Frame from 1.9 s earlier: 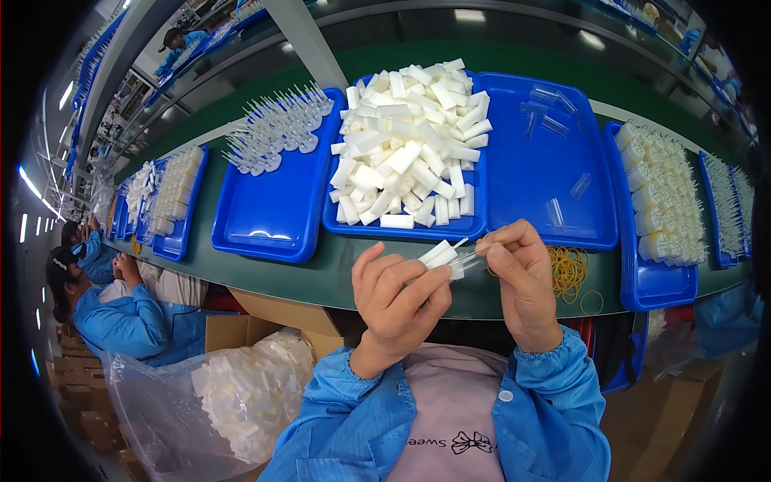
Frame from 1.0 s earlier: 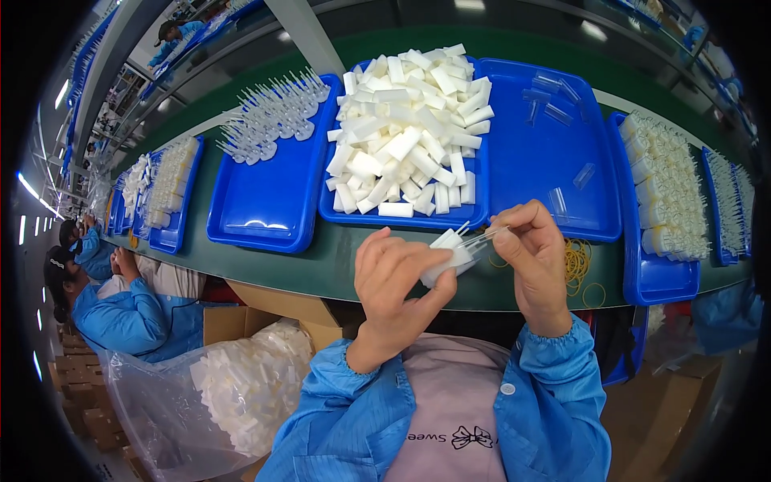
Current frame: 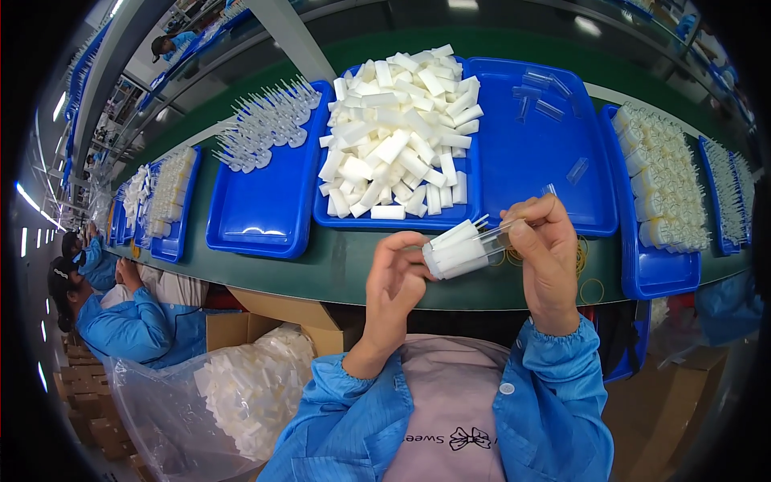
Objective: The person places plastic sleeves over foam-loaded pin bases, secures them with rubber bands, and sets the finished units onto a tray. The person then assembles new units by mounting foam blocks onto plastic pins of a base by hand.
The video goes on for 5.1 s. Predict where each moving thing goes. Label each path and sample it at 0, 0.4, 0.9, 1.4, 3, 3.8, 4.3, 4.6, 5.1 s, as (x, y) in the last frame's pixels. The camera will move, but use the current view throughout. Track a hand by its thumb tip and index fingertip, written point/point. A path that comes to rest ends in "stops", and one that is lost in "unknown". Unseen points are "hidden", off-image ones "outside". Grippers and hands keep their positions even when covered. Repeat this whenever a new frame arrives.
foam-loaded pin base: (454, 251) (451, 243) (455, 249) (463, 258) (441, 254) (450, 262) (456, 264) stops
clear plastic sleeve: (493, 240) (490, 240) (481, 251) (473, 267) hidden hidden hidden hidden hidden
clear plastic sleeve: (551, 193) (551, 193) (551, 193) (551, 193) (549, 192) (506, 247) (495, 240) (491, 245) (493, 251)
left hand: (432, 276)/(416, 233) (431, 267)/(419, 231) (438, 277)/(420, 243) (445, 291)/(429, 253) (433, 282)/(411, 230) (452, 299)/(431, 253) (456, 299)/(443, 257) (455, 301)/(446, 262) (448, 282)/(449, 260)
right hand: (511, 228)/(522, 218) (501, 232)/(513, 218) (499, 241)/(502, 232) (491, 265)/(501, 255) (551, 203)/(554, 184) (535, 244)/(526, 232) (509, 249)/(504, 230) (500, 256)/(506, 226) (508, 267)/(516, 237)

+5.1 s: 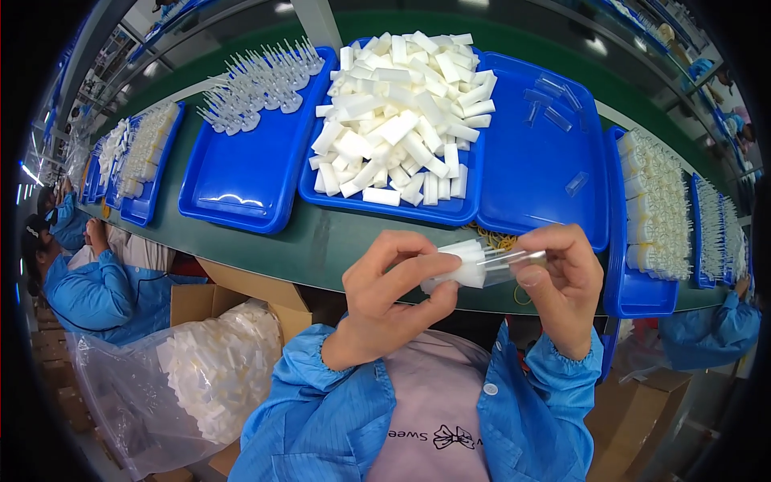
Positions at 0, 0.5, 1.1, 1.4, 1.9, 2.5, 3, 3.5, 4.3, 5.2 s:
foam-loaded pin base: (458, 265) (460, 261) (461, 258) (469, 254) (478, 264) (481, 280) (460, 250) (449, 250) (461, 275) (451, 270)
clear plastic sleeve: (511, 259) (495, 263) (502, 251) (514, 246) (508, 277) (489, 294) hidden hidden hidden hidden
clear plastic sleeve: (577, 183) (577, 183) (577, 183) (577, 183) (577, 183) (577, 183) (571, 183) (566, 184) (530, 247) (517, 258)
left hand: (444, 281)/(451, 259) (447, 276)/(454, 256) (454, 276)/(454, 242) (443, 269)/(440, 228) (454, 292)/(444, 248) (457, 308)/(450, 265) (441, 286)/(428, 224) (429, 282)/(421, 225) (430, 304)/(436, 241) (425, 300)/(426, 247)
right hand: (514, 275)/(523, 244) (509, 276)/(523, 248) (505, 261)/(517, 235) (525, 254)/(538, 232) (531, 273)/(539, 263) (507, 294)/(519, 287) (566, 206)/(550, 183) (573, 193)/(563, 172) (522, 271)/(544, 206) (538, 259)/(542, 228)

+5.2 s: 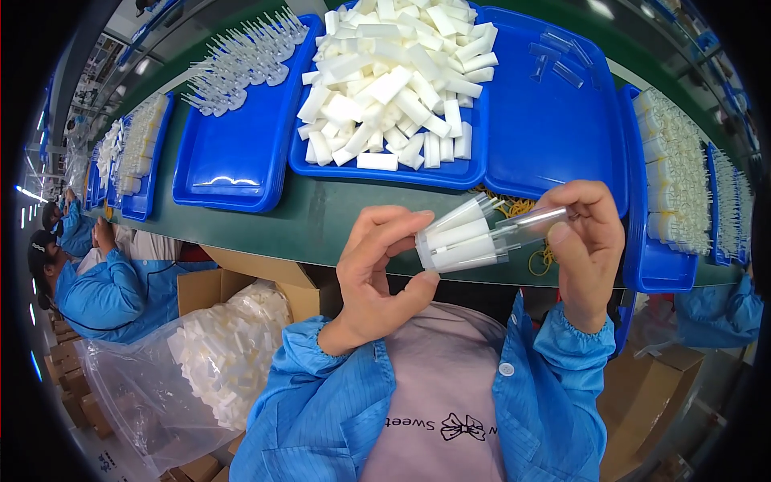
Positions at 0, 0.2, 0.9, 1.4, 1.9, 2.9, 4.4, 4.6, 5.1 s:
foam-loaded pin base: (457, 240) (457, 240) (470, 233) (468, 241) (463, 238) (493, 263) (468, 282) (475, 266) (408, 256)
clear plastic sleeve: (531, 225) (524, 229) (527, 222) (518, 239) (503, 240) hidden hidden hidden hidden
yellow rubber band: hidden hidden hidden hidden hidden hidden (513, 251) (453, 276) (475, 270)
left hand: (429, 275)/(426, 215) (428, 276)/(430, 226) (438, 269)/(468, 235) (434, 274)/(465, 246) (430, 274)/(459, 246) (468, 257)/(505, 240) (475, 292)/(475, 266) (479, 281)/(479, 250) (407, 283)/(440, 229)
right hand: (555, 228)/(558, 192) (541, 237)/(546, 204) (546, 231)/(555, 197) (542, 245)/(551, 214) (520, 255)/(529, 225) (473, 297)/(506, 199) (558, 236)/(546, 245) (455, 317)/(453, 311) (592, 289)/(554, 279)

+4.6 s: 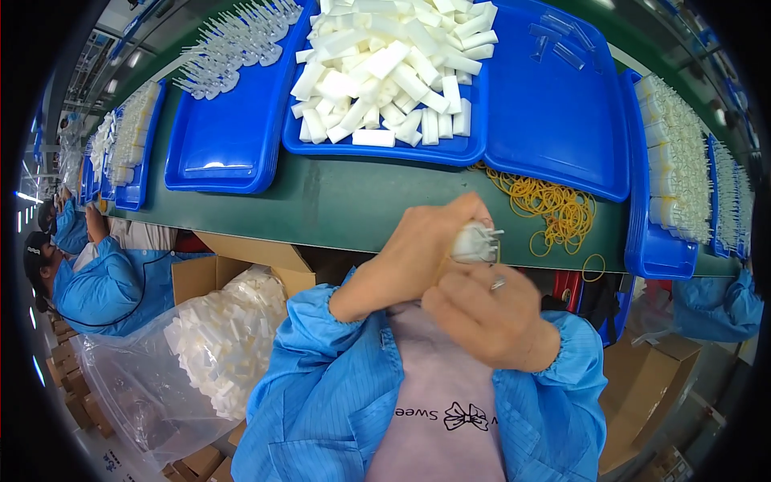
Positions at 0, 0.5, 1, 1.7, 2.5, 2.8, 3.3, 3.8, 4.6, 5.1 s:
foam-loaded pin base: (472, 245) (408, 230) (469, 250) (695, 267) (695, 251) stops
yellow rubber band: (449, 255) (473, 247) (471, 231) hidden hidden hidden hidden hidden hidden hidden
bunch of clear plastic sleeves: (561, 41) (561, 41) (561, 41) (561, 41) (561, 41) (561, 41) (561, 41) (552, 38) (539, 58) (535, 100)
plastic pin base: hidden hidden hidden hidden hidden hidden hidden (266, 57) (255, 71) (328, 179)
left hand: (476, 261)/(476, 229) (401, 261)/(435, 205) (455, 244)/(457, 161) (328, 216)/(393, 181) (313, 201)/(331, 171) (319, 211)/(325, 170) (288, 206)/(293, 177) (260, 65)/(264, 47) (248, 74)/(247, 58) (325, 197)/(318, 157)
right hand: (453, 299)/(451, 291) (595, 268)/(556, 256) (456, 273)/(455, 216) (696, 272)/(711, 260) (629, 259)/(658, 245) (577, 59)/(568, 21) (552, 32)/(534, 15) (564, 30)/(543, 15) (553, 43)/(535, 31) (524, 77)/(514, 64)

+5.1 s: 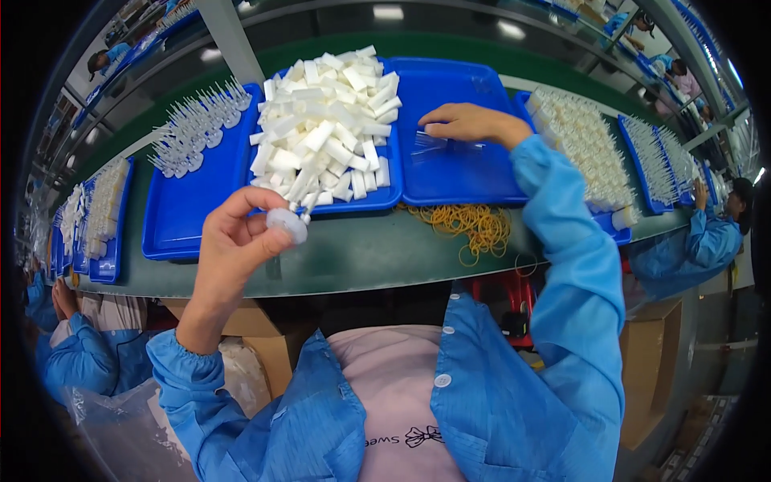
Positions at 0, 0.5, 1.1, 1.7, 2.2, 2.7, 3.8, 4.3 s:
plastic pin base: (290, 221) (355, 266) (375, 260) (396, 274) (399, 282) (387, 301) (344, 262) (334, 274)
white foam block: hidden (392, 93) (426, 151) (464, 216) (447, 234) (414, 282) (347, 244) (338, 256)
left hand: (289, 233)/(282, 206) (352, 288)/(342, 266) (362, 269)/(356, 257) (377, 276)/(374, 270) (387, 291)/(386, 279) (387, 314)/(376, 292) (338, 268)/(321, 257) (325, 280)/(307, 273)
right hand: (432, 127)/(425, 119) (405, 106)/(404, 96) (442, 137)/(427, 137) (485, 202)/(470, 187) (466, 223)/(451, 213) (423, 275)/(426, 267) (527, 245)/(532, 238) (384, 90)/(385, 64)

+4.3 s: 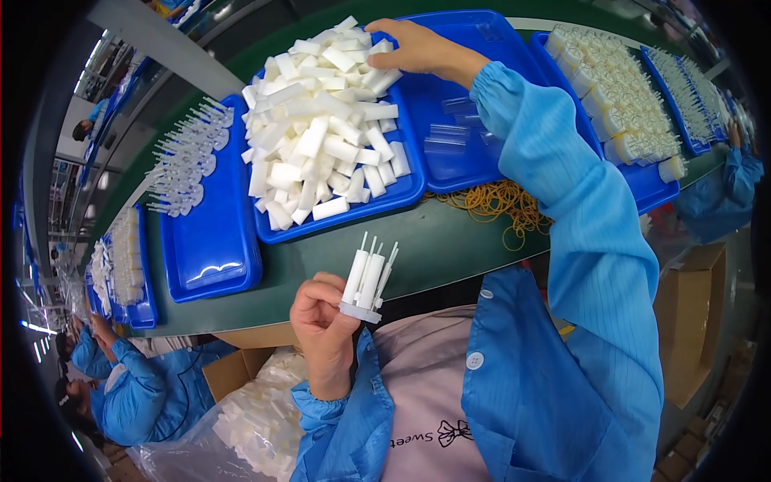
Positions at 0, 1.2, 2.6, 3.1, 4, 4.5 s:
plastic pin base: (363, 299) (388, 284) (392, 273) (391, 289) (395, 285) (400, 275)
white foam block: (363, 278) (400, 264) (403, 254) (407, 270) hidden hidden
white foam block: (381, 51) (404, 189) (395, 253) (399, 270) (411, 271) (417, 254)
white foam block: hidden (374, 126) (401, 105) (396, 195) (408, 223) (397, 256)
left hand: (353, 310)/(334, 302) (378, 299)/(373, 288) (385, 291)/(377, 273) (374, 301)/(370, 292) (379, 307)/(387, 297) (390, 293)/(379, 273)
right hand: (373, 63)/(366, 33) (409, 163)/(399, 161) (408, 109)/(407, 100) (417, 188)/(396, 175) (414, 210)/(409, 206) (399, 221)/(393, 203)

